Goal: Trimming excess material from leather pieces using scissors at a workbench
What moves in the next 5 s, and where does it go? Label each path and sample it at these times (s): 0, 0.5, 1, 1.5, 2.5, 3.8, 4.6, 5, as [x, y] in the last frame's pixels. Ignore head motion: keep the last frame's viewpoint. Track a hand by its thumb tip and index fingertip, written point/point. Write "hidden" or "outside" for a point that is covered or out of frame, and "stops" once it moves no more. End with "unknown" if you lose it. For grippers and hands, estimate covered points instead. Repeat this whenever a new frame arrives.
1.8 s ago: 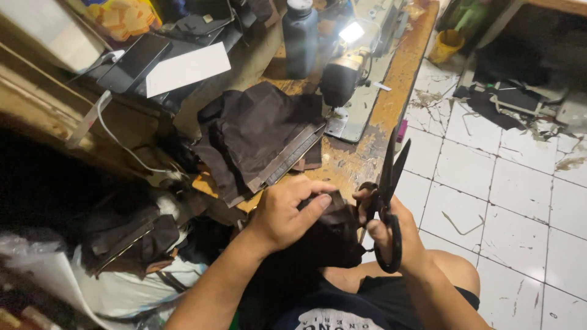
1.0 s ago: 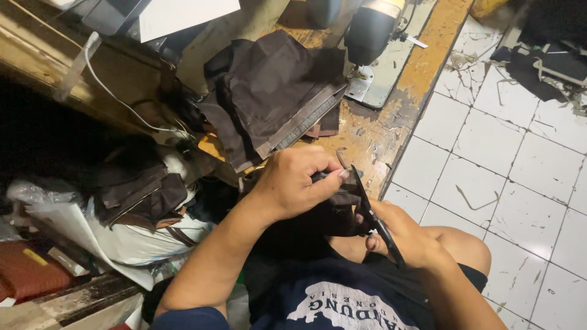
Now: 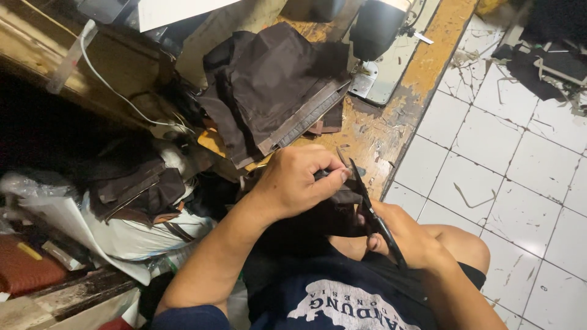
black-handled scissors: [371, 213] [370, 208] [369, 205] [371, 205] [370, 202] [383, 139] stops
brown zippered fabric panel: [316, 213] [317, 211] [320, 213] [321, 214] [328, 215] [317, 237] [385, 200] [378, 217]
left hand: [345, 172]/[339, 176] [345, 170]/[339, 174] [344, 165]/[337, 171] [345, 162]/[340, 169] [351, 159]/[347, 164] [291, 239]/[300, 229] [359, 158]/[351, 154] [366, 216]/[358, 162]
right hand: [371, 239]/[347, 213] [370, 237]/[354, 221] [370, 233]/[374, 232] [364, 230]/[372, 231] [357, 212]/[382, 224] [331, 202]/[326, 187] [432, 153]/[435, 133] [376, 175]/[373, 156]

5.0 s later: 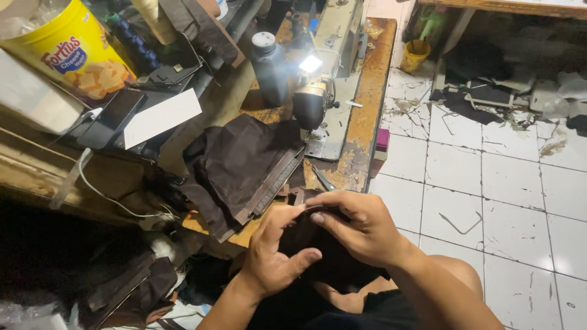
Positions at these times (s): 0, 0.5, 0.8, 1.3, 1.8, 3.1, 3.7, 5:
black-handled scissors: [327, 183] [327, 183] [327, 183] [327, 183] [327, 183] [339, 198] [363, 239] [353, 241]
brown zippered fabric panel: [326, 252] [313, 209] [296, 197] [306, 239] [307, 278] [298, 264] [304, 251] [307, 264]
left hand: [315, 253]/[301, 210] [279, 236]/[276, 236] [271, 202]/[283, 198] [265, 243]/[261, 187] [297, 234]/[298, 231] [299, 223]/[298, 215] [305, 205]/[299, 199] [316, 225]/[313, 223]
right hand: [315, 218]/[310, 203] [322, 159]/[342, 121] [282, 271]/[283, 230] [305, 225]/[307, 222] [310, 239]/[308, 224] [350, 220]/[360, 209] [357, 275]/[371, 238] [361, 269]/[339, 251]

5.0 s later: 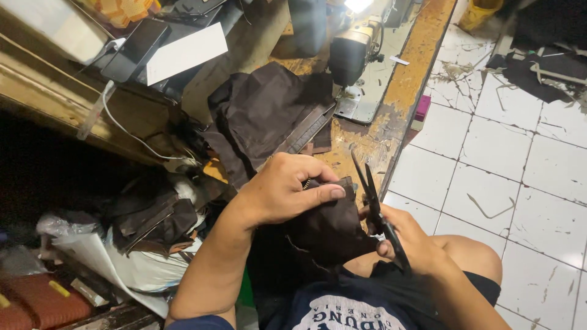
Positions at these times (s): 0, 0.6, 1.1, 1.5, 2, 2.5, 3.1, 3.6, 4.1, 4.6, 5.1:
black-handled scissors: [377, 213] [348, 222] [338, 218] [339, 217] [344, 212] [341, 207] [357, 154] [340, 165] stops
brown zippered fabric panel: [326, 229] [318, 234] [315, 231] [318, 231] [322, 230] [325, 227] [313, 204] [300, 178] [312, 174] [322, 221] [323, 235]
left hand: [341, 191]/[337, 188] [338, 195]/[335, 194] [334, 193]/[330, 193] [334, 189]/[330, 189] [337, 185]/[332, 184] [338, 181]/[334, 182] [307, 154]/[304, 155] [280, 118]/[283, 119] [273, 138]/[268, 93] [322, 193]/[319, 181] [335, 199]/[336, 185]
right hand: [381, 242]/[358, 219] [371, 256]/[350, 229] [368, 252]/[363, 240] [366, 251]/[364, 243] [362, 245]/[364, 238] [359, 243]/[370, 236] [367, 165]/[381, 179] [389, 152]/[398, 147] [311, 190]/[308, 185] [344, 191]/[348, 180] [350, 175]/[348, 181]

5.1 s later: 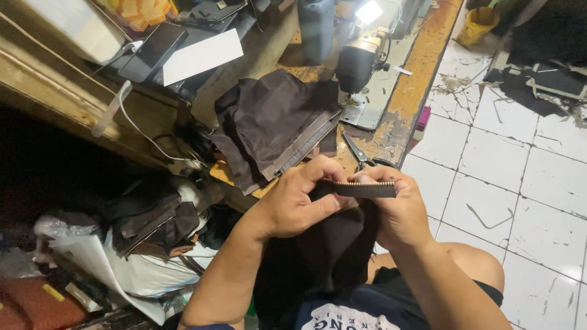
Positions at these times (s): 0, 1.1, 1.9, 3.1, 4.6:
black-handled scissors: [361, 157] [364, 166] [386, 224] [387, 232] [374, 227]
brown zippered fabric panel: [330, 234] [312, 239] [315, 233] [318, 229] [330, 237]
left hand: [343, 198]/[344, 184] [316, 191]/[319, 189] [322, 170]/[316, 176] [326, 184]/[331, 182] [350, 193]/[344, 197]
right hand: [356, 177]/[353, 182] [374, 183]/[387, 175] [375, 259]/[388, 232] [389, 268]/[371, 243] [377, 258]/[349, 230]

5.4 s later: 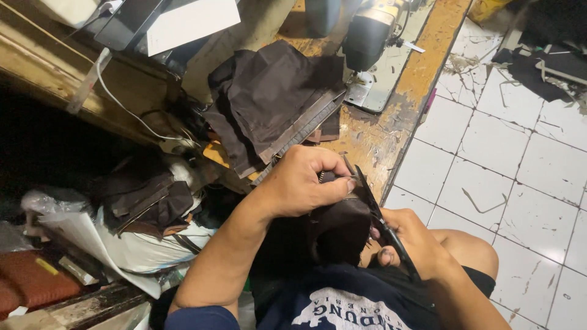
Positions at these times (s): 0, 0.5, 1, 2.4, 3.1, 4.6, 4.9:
black-handled scissors: [382, 223] [381, 222] [382, 220] [394, 172] [373, 149] stops
brown zippered fabric panel: [335, 229] [335, 226] [339, 224] [338, 209] [319, 225] [348, 218] [252, 205]
left hand: [352, 183]/[347, 186] [351, 180]/[346, 182] [354, 177]/[350, 176] [337, 170]/[338, 172] [297, 214]/[307, 202] [303, 235]/[282, 165] [202, 227]/[208, 181]
right hand: [384, 252]/[383, 239] [383, 251]/[382, 242] [378, 245]/[381, 240] [374, 181]/[381, 189] [330, 195]/[330, 192] [473, 260]/[451, 254] [330, 275]/[322, 283]

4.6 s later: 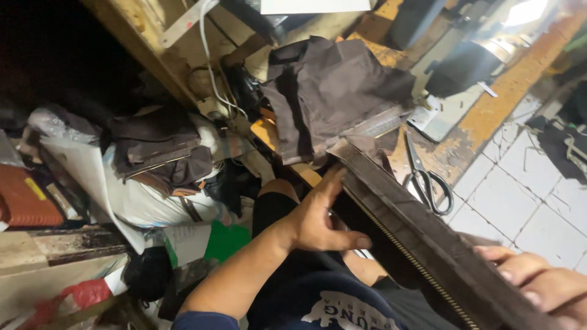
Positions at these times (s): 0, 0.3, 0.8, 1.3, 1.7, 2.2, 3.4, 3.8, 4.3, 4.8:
brown zippered fabric panel: [417, 238] [322, 196] [143, 180] [82, 135] [170, 142] stops
brown zippered fabric panel: [335, 96] [335, 96] [335, 96] [335, 96] [335, 96] [335, 96] [347, 107] [362, 150] [415, 207] [423, 229]
left hand: [365, 242]/[362, 165] [277, 205]/[284, 158] [88, 205]/[96, 164] [16, 145]/[4, 124] [165, 172]/[159, 173] [232, 147]/[224, 137] [353, 127]/[359, 119] [351, 155]/[363, 156] [409, 212]/[413, 169] [428, 210]/[416, 195]
right hand: [566, 322]/[541, 309] [407, 293]/[389, 298] [368, 234]/[366, 229] [375, 211]/[375, 214] [371, 205]/[375, 214] [366, 202]/[369, 211] [421, 199]/[429, 196] [473, 185]/[491, 166] [427, 198]/[422, 202] [435, 207]/[432, 207]

